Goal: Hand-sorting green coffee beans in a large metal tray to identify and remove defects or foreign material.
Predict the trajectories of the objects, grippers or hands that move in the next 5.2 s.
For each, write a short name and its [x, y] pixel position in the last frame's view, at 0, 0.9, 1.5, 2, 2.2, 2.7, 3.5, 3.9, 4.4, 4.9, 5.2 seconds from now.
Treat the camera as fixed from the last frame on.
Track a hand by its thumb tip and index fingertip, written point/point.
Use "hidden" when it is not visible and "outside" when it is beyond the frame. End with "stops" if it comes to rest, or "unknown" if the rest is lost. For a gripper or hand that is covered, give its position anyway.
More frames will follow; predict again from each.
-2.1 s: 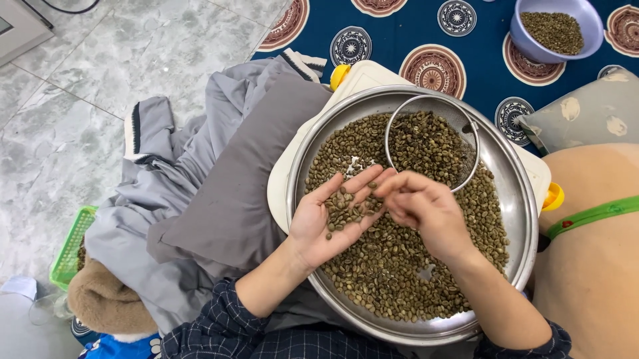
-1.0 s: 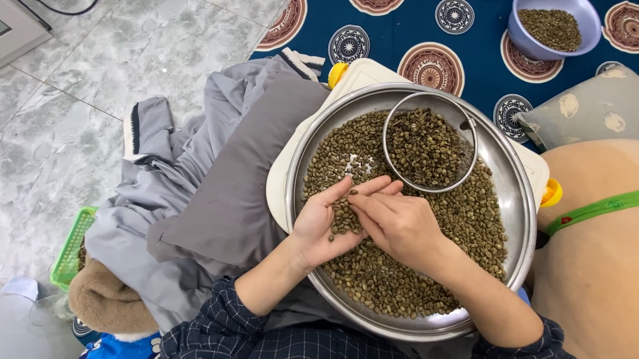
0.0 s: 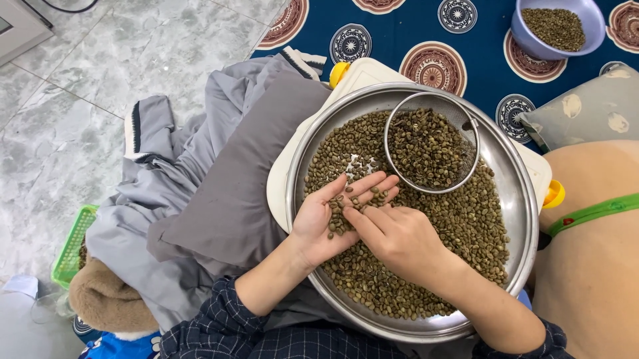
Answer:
left hand: [340, 173]/[382, 172] [338, 172]/[383, 170] [337, 176]/[378, 170] [333, 173]/[381, 167] [337, 176]/[383, 170] [334, 173]/[378, 160] [341, 178]/[384, 178] [347, 183]/[389, 185] [335, 173]/[377, 166] [326, 170]/[371, 159] [328, 171]/[372, 161]
right hand: [361, 216]/[346, 204] [353, 214]/[346, 207] [399, 198]/[389, 200] [356, 216]/[341, 204] [358, 217]/[345, 204] [389, 209]/[374, 210] [349, 224]/[346, 215] [348, 226]/[352, 220] [445, 173]/[425, 175] [359, 232]/[345, 222] [356, 226]/[335, 217]

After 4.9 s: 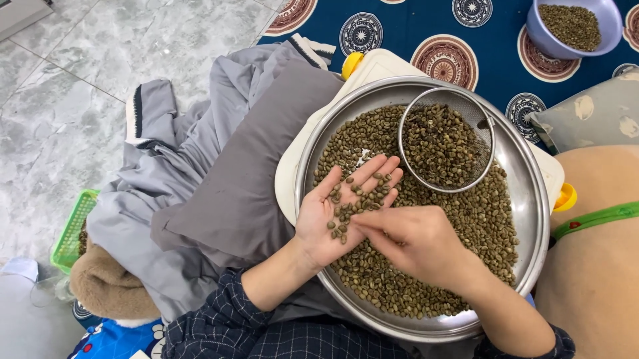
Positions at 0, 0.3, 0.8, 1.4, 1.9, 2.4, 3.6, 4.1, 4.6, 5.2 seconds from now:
left hand: [335, 165]/[383, 155] [338, 166]/[383, 157] [339, 166]/[383, 155] [336, 168]/[381, 158] [342, 171]/[384, 161] [347, 176]/[390, 172] [338, 171]/[377, 159] [338, 171]/[376, 157] [337, 172]/[372, 157] [340, 176]/[376, 156]
right hand: [367, 229]/[354, 218] [365, 223]/[343, 213] [423, 205]/[416, 205] [368, 217]/[360, 206] [407, 202]/[388, 207] [361, 218]/[351, 206] [358, 212]/[350, 200] [366, 211]/[360, 203] [359, 225]/[354, 196] [349, 236]/[339, 208]

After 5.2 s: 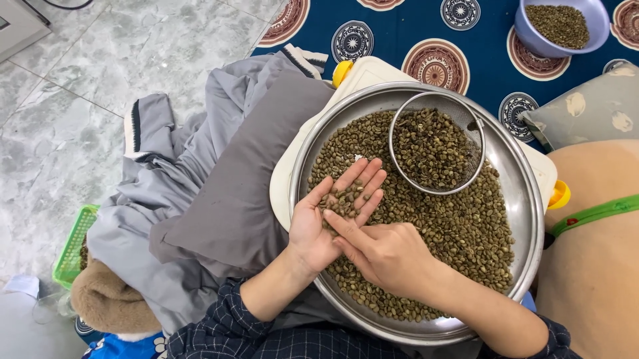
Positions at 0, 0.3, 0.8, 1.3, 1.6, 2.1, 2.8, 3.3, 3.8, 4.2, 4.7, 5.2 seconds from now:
small handful of green coffee beans: [341, 202] [340, 205] [340, 206] [341, 210] [342, 212] [342, 213] [343, 215] [346, 216] [342, 219] [341, 213] [337, 211] [341, 213]
left hand: [332, 180]/[367, 159] [332, 178]/[366, 157] [334, 178]/[369, 159] [334, 177]/[371, 158] [336, 177]/[377, 160] [339, 179]/[379, 164] [335, 180]/[375, 169] [336, 179]/[377, 171] [337, 182]/[380, 173] [328, 176]/[368, 163] [324, 177]/[361, 161] [331, 177]/[370, 165]
right hand: [343, 239]/[332, 212] [350, 223]/[353, 216] [361, 233]/[341, 212] [384, 205]/[375, 188] [379, 212]/[366, 196] [372, 219]/[368, 207] [367, 213]/[357, 202] [404, 190]/[393, 188] [363, 215]/[354, 203] [414, 196]/[402, 196] [364, 217]/[356, 216] [420, 188]/[410, 186]

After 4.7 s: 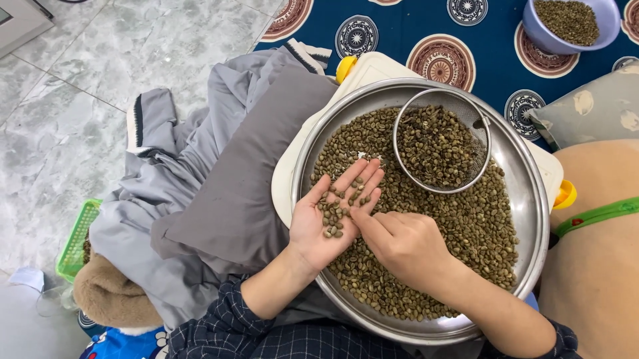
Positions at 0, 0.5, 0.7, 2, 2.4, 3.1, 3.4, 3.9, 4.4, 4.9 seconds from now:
left hand: [326, 174]/[363, 158] [333, 174]/[372, 162] [332, 174]/[372, 162] [355, 188]/[329, 222] [409, 294]/[393, 290] [385, 290]/[410, 273] [387, 291]/[412, 279] [379, 257]/[395, 257] [346, 180]/[369, 186] [347, 175]/[379, 165]
right hand: [366, 215]/[358, 213] [423, 185]/[413, 184] [417, 180]/[420, 196] [492, 109]/[444, 110] [499, 113]/[458, 109] [339, 185]/[350, 140] [322, 187]/[334, 145] [326, 196]/[344, 205] [341, 184]/[347, 203] [322, 207]/[339, 211]

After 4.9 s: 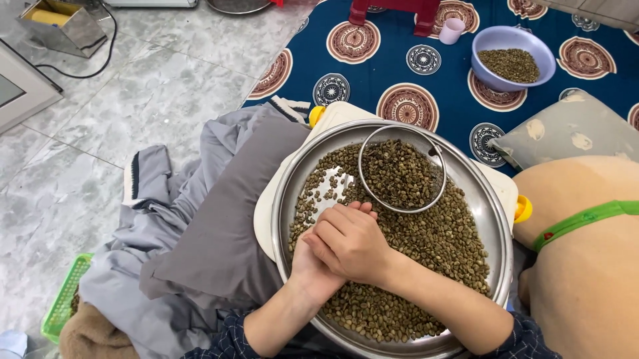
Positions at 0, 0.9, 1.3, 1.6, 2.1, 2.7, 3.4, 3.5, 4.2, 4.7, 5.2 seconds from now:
left hand: [328, 206]/[356, 196] [316, 187]/[346, 173] [315, 190]/[351, 175] [318, 192]/[355, 180] [320, 193]/[351, 185] [316, 197]/[346, 185] [307, 190]/[339, 173] [308, 192]/[340, 174] [304, 191]/[337, 173] [306, 191]/[337, 174] [313, 192]/[341, 176]
right hand: [303, 233]/[320, 237] [361, 194]/[354, 186] [354, 207]/[347, 203] [351, 211]/[341, 207] [354, 214]/[349, 213] [329, 240]/[319, 227] [346, 227]/[334, 214] [338, 230]/[324, 212] [343, 228]/[332, 209] [390, 184]/[382, 200] [407, 155]/[400, 142]

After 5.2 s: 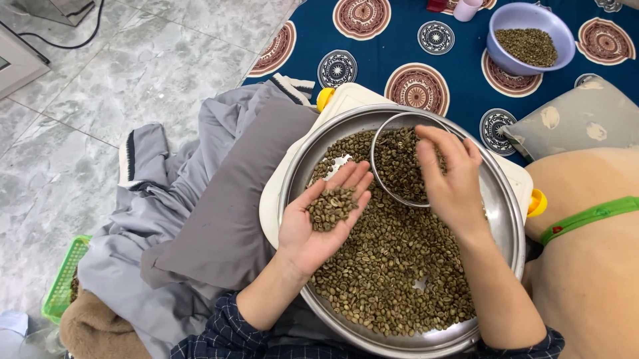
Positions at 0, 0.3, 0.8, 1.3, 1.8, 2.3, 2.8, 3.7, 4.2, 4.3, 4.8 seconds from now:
heaped handful of green coffee beans: [332, 207] [333, 212] [336, 220] [342, 215] [344, 223] [343, 227] [341, 232] [342, 216] stops
left hand: [321, 177]/[351, 160] [325, 178]/[360, 163] [331, 180]/[369, 172] [331, 176]/[370, 170] [333, 185]/[369, 184] [334, 186]/[352, 195] [343, 181]/[374, 199] [335, 190]/[372, 185] [330, 188]/[364, 185] stops
right hand: [424, 139]/[416, 125] [354, 206]/[341, 199] [351, 206]/[342, 195] [389, 176]/[385, 169] [366, 202]/[353, 196] [352, 202]/[346, 199] [346, 224]/[341, 211] [343, 237]/[334, 217] [373, 193]/[357, 201] [356, 217]/[341, 209] [377, 196]/[367, 196]

